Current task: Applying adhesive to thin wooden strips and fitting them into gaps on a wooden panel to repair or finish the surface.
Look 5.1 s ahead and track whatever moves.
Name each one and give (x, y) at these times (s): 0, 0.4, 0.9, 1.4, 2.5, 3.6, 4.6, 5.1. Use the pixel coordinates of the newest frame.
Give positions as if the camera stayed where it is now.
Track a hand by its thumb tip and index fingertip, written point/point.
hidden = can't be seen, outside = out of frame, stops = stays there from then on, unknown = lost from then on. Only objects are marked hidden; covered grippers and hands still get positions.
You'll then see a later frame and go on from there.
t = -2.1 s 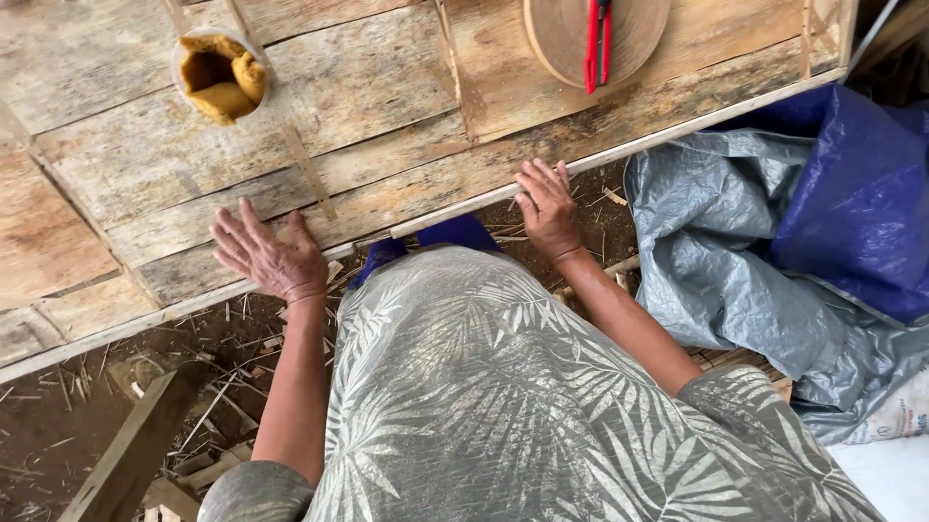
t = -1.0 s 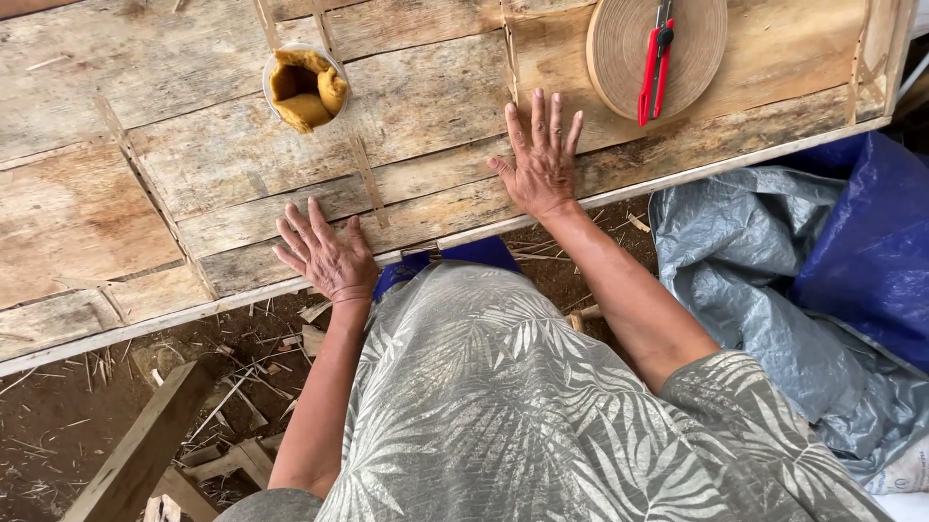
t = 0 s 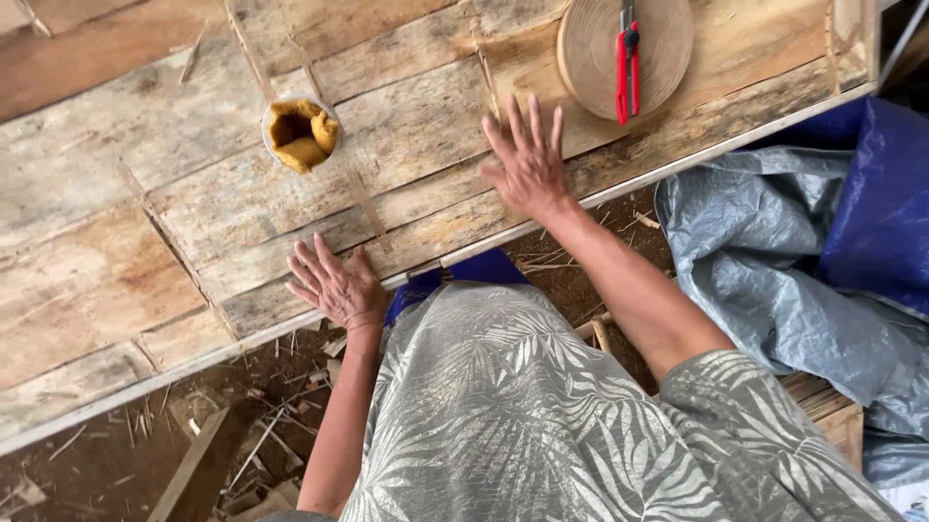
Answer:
roll of brown paper tape: (626, 46) (626, 46) (626, 46) (630, 49) (623, 55) (614, 71) (624, 62) (632, 58)
red utility knife: (627, 64) (627, 64) (617, 62) (713, 14) (687, 20) outside outside outside
left hand: (364, 244)/(314, 233) (366, 239)/(321, 227) (550, 86)/(534, 66) (596, 31)/(575, 5) (584, 20)/(575, 14) (561, 11)/(556, 13) outside (555, 19)/outside
right hand: (480, 166)/(484, 110) (608, 122)/(646, 84) (632, 87)/(645, 43) (725, 1)/outside (708, 13)/(716, 4) outside outside outside

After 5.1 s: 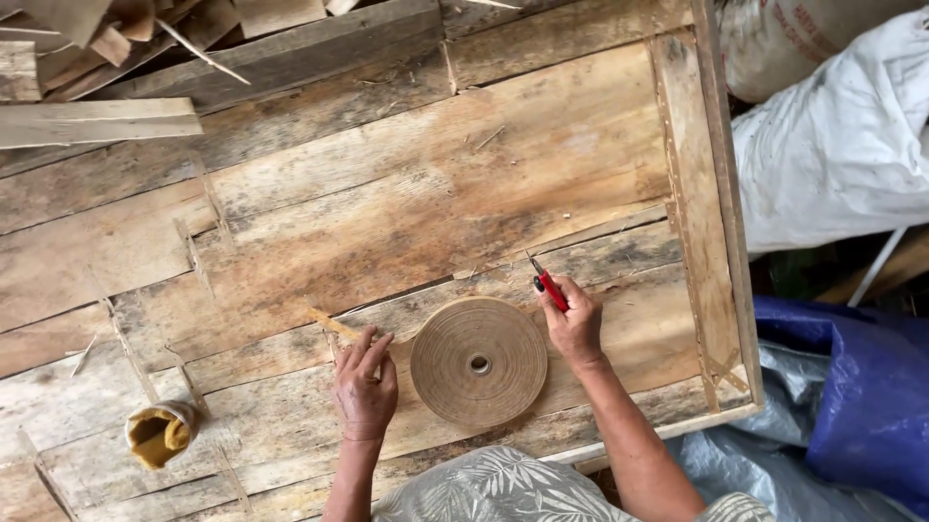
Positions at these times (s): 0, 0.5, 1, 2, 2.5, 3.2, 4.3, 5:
roll of brown paper tape: (479, 362) (477, 365) (473, 365) (470, 369) (470, 370) (486, 357) (490, 359) (483, 383)
red utility knife: (549, 286) (540, 294) (525, 294) (516, 286) (519, 284) (542, 281) (561, 289) (582, 315)
left hand: (381, 352)/(391, 335) (387, 357)/(387, 351) (377, 369)/(374, 362) (364, 391)/(363, 388) (341, 399)/(342, 393) (386, 408)/(392, 397) (419, 406)/(415, 380) (382, 432)/(389, 400)
right hand: (541, 290)/(542, 282) (528, 292)/(530, 297) (513, 294)/(519, 298) (503, 296)/(513, 286) (510, 294)/(518, 285) (532, 291)/(542, 284) (541, 305)/(553, 299) (557, 326)/(566, 330)

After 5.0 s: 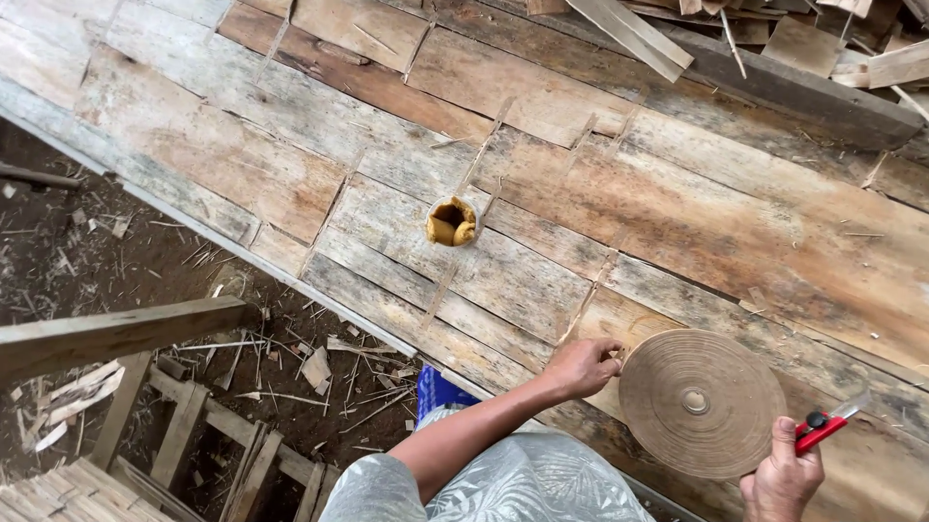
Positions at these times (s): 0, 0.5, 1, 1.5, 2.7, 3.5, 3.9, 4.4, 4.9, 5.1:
roll of brown paper tape: (700, 403) (510, 345) (428, 309) (380, 270) (308, 179) (340, 192) (338, 187) (336, 182) stops
red utility knife: (824, 428) (640, 375) (550, 326) (489, 267) (398, 195) (425, 218) (418, 206) (420, 203) stops
left hand: (618, 363)/(626, 348) (407, 295)/(423, 283) (321, 260)/(334, 259) (282, 233)/(292, 237) (247, 143)/(256, 146) (260, 133)/(265, 126) (269, 134)/(272, 131) (265, 126)/(270, 127) stops
right hand: (788, 419)/(787, 429) (616, 374)/(614, 373) (530, 325)/(538, 327) (475, 276)/(478, 283) (386, 203)/(395, 208) (415, 228)/(420, 232) (405, 215)/(410, 220) (409, 213)/(413, 219) (414, 209)/(419, 217) (413, 207)/(419, 216)

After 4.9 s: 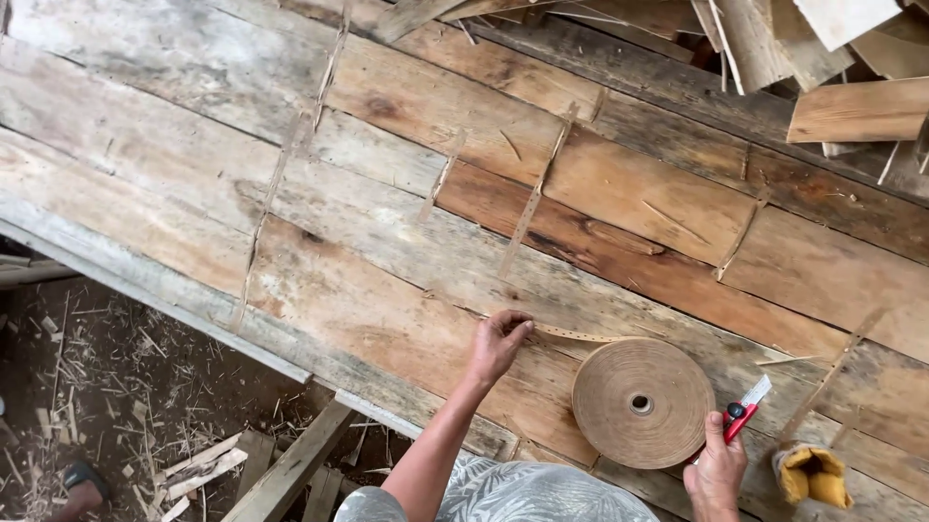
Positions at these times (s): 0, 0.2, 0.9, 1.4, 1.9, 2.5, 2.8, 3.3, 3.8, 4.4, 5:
red utility knife: (743, 412) (742, 412) (741, 408) (747, 417) (737, 435) (730, 442) (722, 502) (709, 499) (735, 517) stops
left hand: (531, 324)/(532, 323) (532, 325)/(533, 321) (532, 327)/(533, 317) (499, 396)/(503, 384) (500, 460)/(503, 447) (535, 474)/(538, 456) (561, 482)/(565, 463) (600, 509)/(586, 504) (603, 480)/(610, 455) (487, 421)/(522, 436) (453, 434)/(448, 402)
right hand: (715, 413)/(714, 416) (715, 411)/(715, 415) (711, 405)/(714, 406) (721, 413)/(718, 420) (727, 419)/(716, 412) (716, 418)/(723, 440) (707, 500)/(703, 497) (695, 517)/(724, 501) (667, 508)/(684, 480) (625, 450)/(623, 435) (566, 439)/(571, 420)

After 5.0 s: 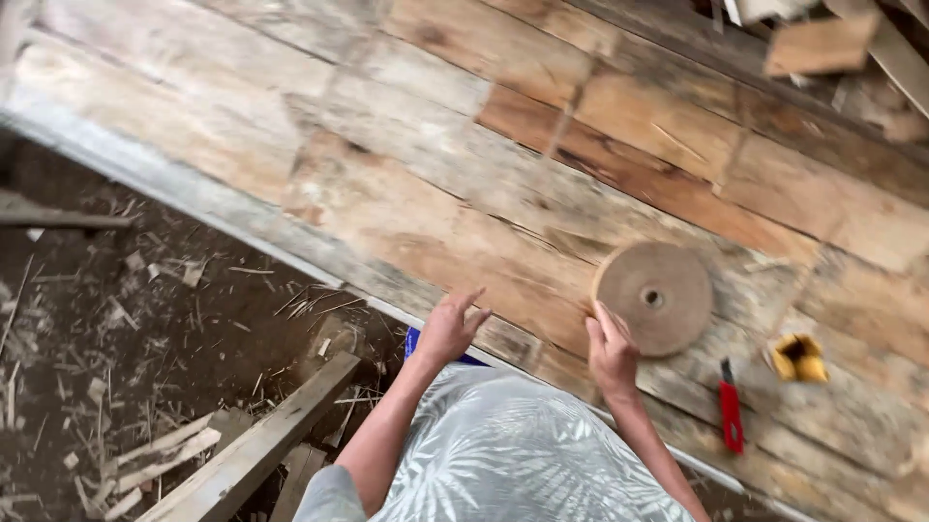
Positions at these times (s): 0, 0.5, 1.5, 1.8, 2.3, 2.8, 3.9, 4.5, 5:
left hand: (487, 314)/(481, 289) (322, 250)/(305, 223) (170, 235)/(172, 222) (22, 180)/(26, 166) outside outside outside outside outside
right hand: (590, 318)/(595, 301) (454, 308)/(478, 283) (274, 191)/(299, 165) (196, 147)/(232, 123) (165, 82)/(185, 51) outside outside outside outside

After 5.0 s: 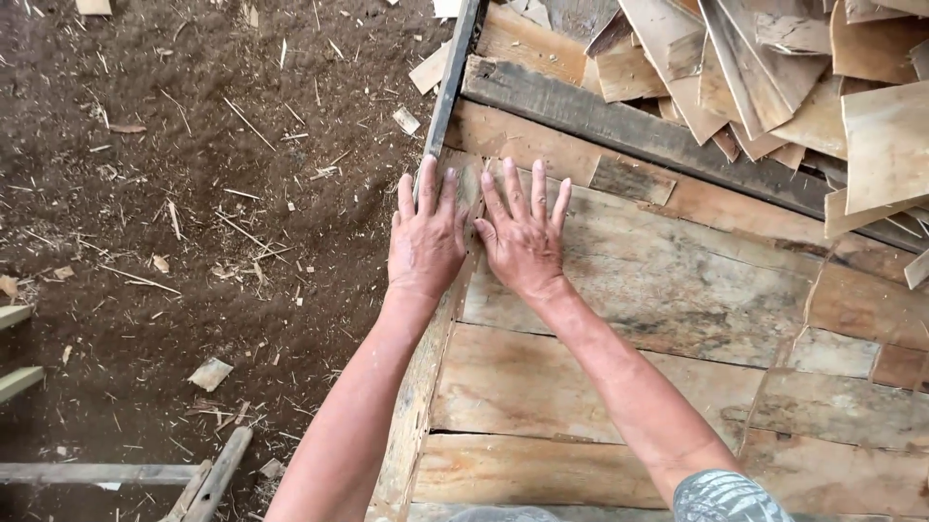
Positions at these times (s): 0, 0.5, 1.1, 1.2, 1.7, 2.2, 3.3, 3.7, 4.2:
small pale wood strip: (531, 12) (531, 12) outside hidden hidden hidden hidden hidden hidden
thin pale wood sliver: hidden (515, 10) (515, 10) (515, 10) (520, 3) (536, 10) (522, 16) hidden hidden
wide whitish veneer piece: (449, 7) (449, 7) (449, 7) (449, 7) (449, 7) (449, 7) outside outside outside
left hand: (465, 213)/(450, 173) (463, 216)/(451, 173) (452, 226)/(449, 171) (455, 223)/(449, 172) (455, 223)/(450, 171) (455, 222)/(450, 172) (447, 229)/(448, 175) (454, 222)/(449, 173) (464, 214)/(448, 178)
right hand: (473, 221)/(483, 176) (548, 35)/(557, 8) (579, 3)/outside (568, 7)/outside (534, 5)/(538, 4) (554, 16)/(555, 22) outside outside (468, 14)/outside

